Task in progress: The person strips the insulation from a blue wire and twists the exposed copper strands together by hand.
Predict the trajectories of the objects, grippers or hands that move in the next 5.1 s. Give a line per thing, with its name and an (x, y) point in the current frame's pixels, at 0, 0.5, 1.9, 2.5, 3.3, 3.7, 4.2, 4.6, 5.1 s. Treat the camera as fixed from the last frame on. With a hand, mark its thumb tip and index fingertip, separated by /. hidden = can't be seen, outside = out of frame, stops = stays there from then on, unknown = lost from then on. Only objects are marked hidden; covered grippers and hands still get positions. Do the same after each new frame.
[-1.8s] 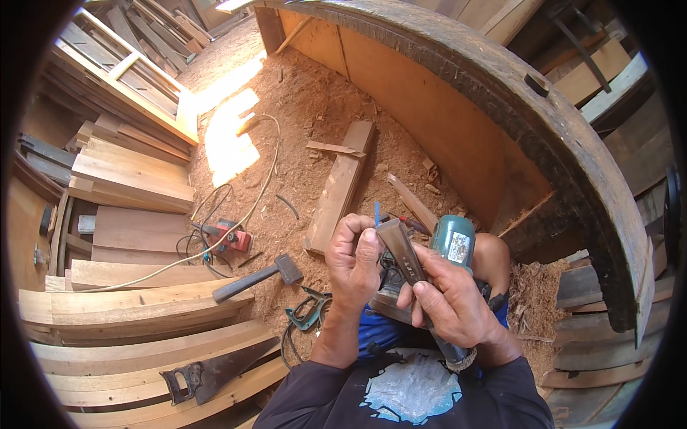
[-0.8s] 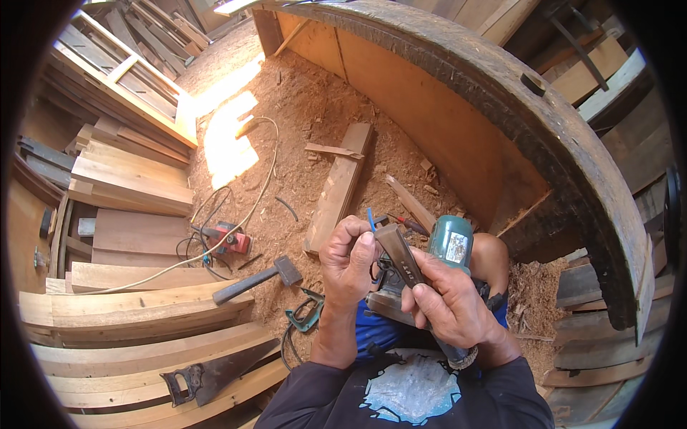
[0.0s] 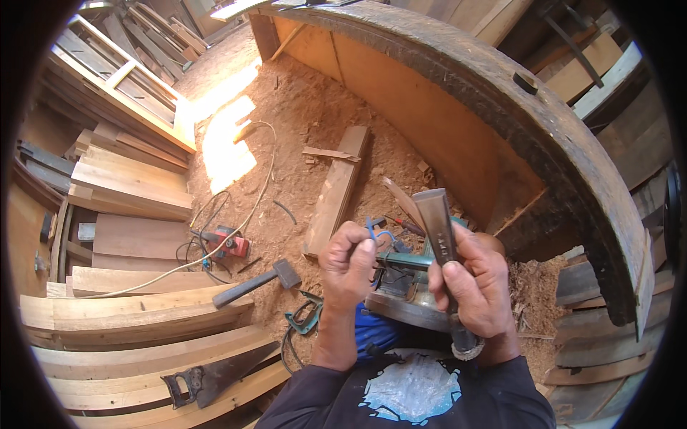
wide steel chisel with dark handle: (448, 268) (628, 173) (609, 177) stops
blue wire: (371, 233) (364, 229) (411, 266) (413, 284) (400, 268) (414, 238) (416, 240) (414, 239) (409, 241)
left hand: (369, 242)/(373, 247) (364, 237)/(366, 235) (406, 262)/(396, 270) (415, 288)/(406, 292) (416, 265)/(405, 261) (398, 251)/(395, 252) (403, 246)/(403, 260) stops
right hand: (449, 262)/(436, 217) (624, 134)/(629, 88) (429, 273)/(434, 260) (437, 280)/(445, 274) (426, 262)/(427, 269) (442, 243)/(433, 219) (436, 233)/(437, 218) (417, 258)/(425, 247) (418, 252)/(423, 245)

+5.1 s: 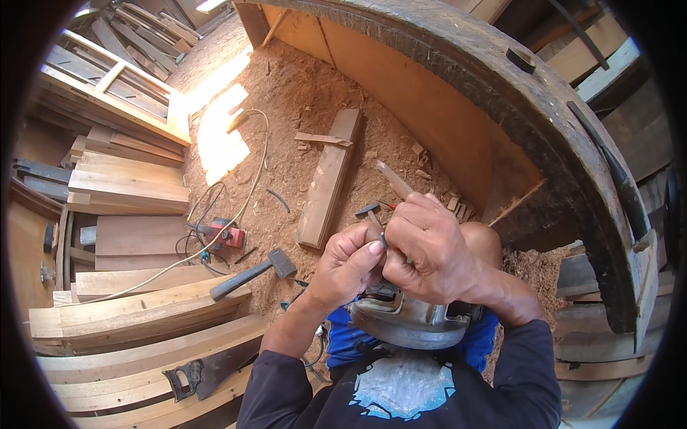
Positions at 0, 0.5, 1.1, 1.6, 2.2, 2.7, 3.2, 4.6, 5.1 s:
blue wire: (383, 240) (382, 238) (357, 231) (372, 224) (372, 223) (378, 231) (376, 230) (384, 215) (376, 229)
left hand: (377, 242)/(375, 259) (371, 238)/(385, 241) (348, 235)/(360, 250) (370, 243)/(367, 242) (370, 236)/(368, 231) (373, 240)/(372, 250) (370, 236)/(369, 245) (380, 232)/(376, 221) (369, 231)/(368, 235)
right hand: (393, 253)/(398, 246) (388, 247)/(391, 238) (405, 223)/(408, 216) (377, 240)/(383, 231) (383, 236)/(386, 229) (385, 242)/(394, 235) (380, 237)/(391, 233) (386, 229)/(394, 230) (383, 238)/(392, 231)

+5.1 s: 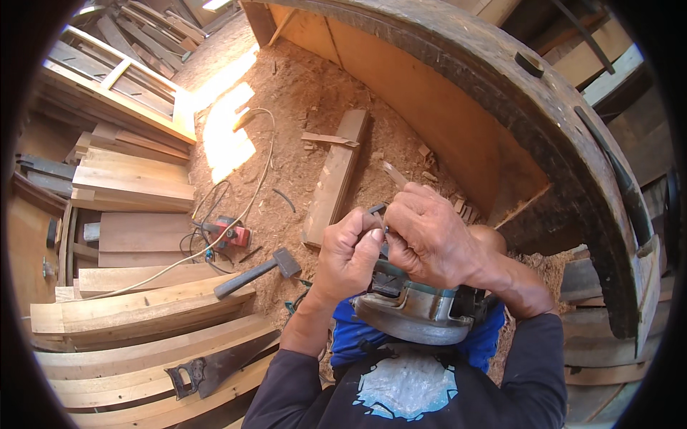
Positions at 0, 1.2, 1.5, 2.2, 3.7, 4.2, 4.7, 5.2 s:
blue wire: (384, 231) (388, 220) (377, 221) (394, 235) (401, 230) (407, 226) (397, 227) (405, 233)
left hand: (378, 232)/(376, 236) (374, 220)/(373, 212) (369, 224)/(368, 225) (380, 241)/(374, 250) (391, 238)/(384, 252) (393, 236)/(386, 250) (390, 241)/(387, 245) (398, 245)/(396, 247)
right hand: (392, 240)/(401, 232) (395, 228)/(400, 230) (387, 231)/(388, 221) (394, 249)/(385, 237) (412, 235)/(424, 231) (417, 228)/(430, 227) (424, 234)/(406, 200) (418, 239)/(420, 232)

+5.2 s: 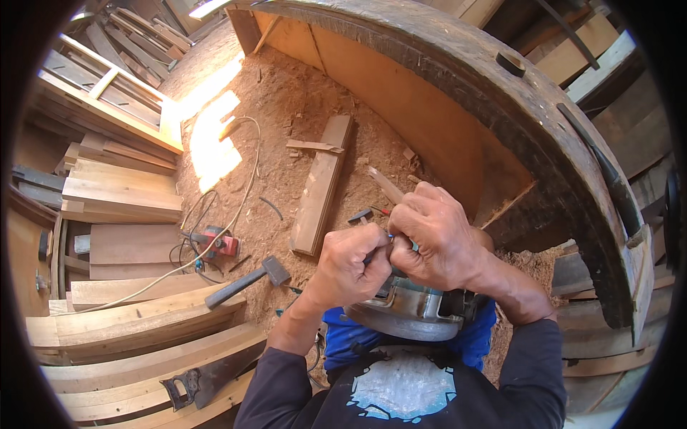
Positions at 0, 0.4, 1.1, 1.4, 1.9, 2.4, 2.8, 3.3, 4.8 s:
blue wire: (391, 237) (381, 237) (394, 256) (391, 248) (376, 241) (406, 240) (400, 255) (400, 264) (348, 247)
teal circular saw: (410, 285) (410, 285) (410, 285) (410, 285) (410, 285) (410, 285) (410, 285) (410, 285) (417, 265)
left hand: (384, 249)/(382, 251) (373, 247)/(379, 247) (384, 262)/(388, 259) (386, 257)/(390, 256) (376, 249)/(384, 252) (394, 246)/(389, 242) (386, 257)/(386, 257) (389, 265)/(387, 275) (345, 215)/(365, 223)
right hand: (404, 242)/(405, 235) (408, 254)/(379, 224) (408, 258)/(412, 248) (411, 246)/(412, 239) (408, 241)/(386, 224) (408, 247)/(412, 234) (408, 252)/(410, 247) (413, 261)/(419, 276) (436, 171)/(437, 157)

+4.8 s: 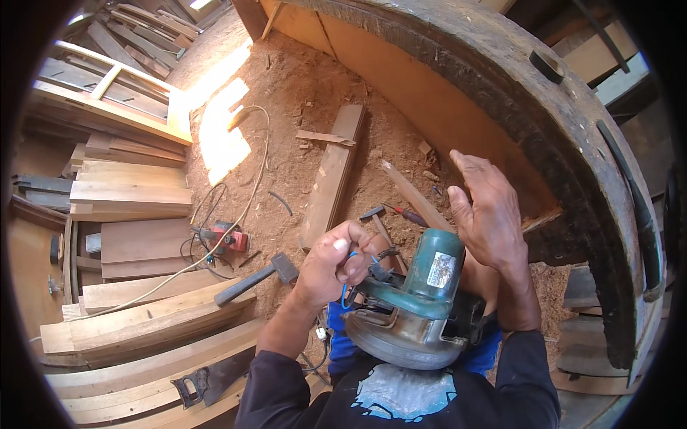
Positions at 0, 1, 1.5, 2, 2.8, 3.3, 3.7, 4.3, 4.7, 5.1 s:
blue wire: (348, 273) (360, 285) (356, 279) (357, 279) (367, 270) (371, 272) (379, 279) (363, 275) (367, 273) (334, 284)
teal circular saw: (419, 300) (406, 320) stops
left hand: (345, 240)/(367, 247) (355, 279)/(354, 279) (357, 275)/(353, 276) (359, 282)/(357, 264) (371, 265)/(370, 263) (371, 270)/(369, 272) (381, 274)/(377, 270) (368, 275)/(365, 276) (366, 264)/(361, 255) (336, 259)/(340, 263)
right hand: (450, 190)/(451, 173) (392, 284)/(392, 274) (390, 273)/(386, 261) (386, 273)/(385, 265) (395, 257)/(393, 263) (387, 277)/(381, 264) (389, 268)/(395, 294) (384, 276)/(391, 268) (374, 257)/(381, 276) (371, 263)/(346, 250)

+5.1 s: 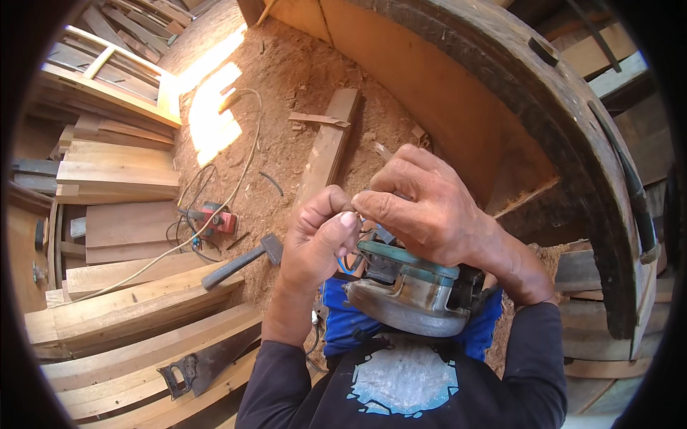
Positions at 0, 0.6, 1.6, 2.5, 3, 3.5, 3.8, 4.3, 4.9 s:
blue wire: (346, 241) (375, 220) (384, 247) (383, 297) (380, 291) (379, 288) (375, 285) (381, 270) (377, 272)
teal circular saw: (414, 277) (414, 277) (414, 277) (424, 286) (422, 285) (421, 286) (420, 284) (424, 285) (424, 290)
left hand: (347, 216)/(351, 220) (374, 214)/(374, 204) (383, 251)/(388, 252) (359, 258)/(362, 257) (359, 268)/(360, 262) (361, 267)/(363, 260) (360, 258)/(360, 252) (368, 257)/(367, 247) (368, 227)/(368, 231)
right hand: (384, 220)/(363, 200) (384, 214)/(389, 232) (398, 254)/(404, 268) (441, 307)/(443, 301) (436, 302)/(438, 295) (433, 300)/(436, 292) (431, 298)/(434, 290) (432, 275)/(432, 273) (438, 260)/(437, 259)

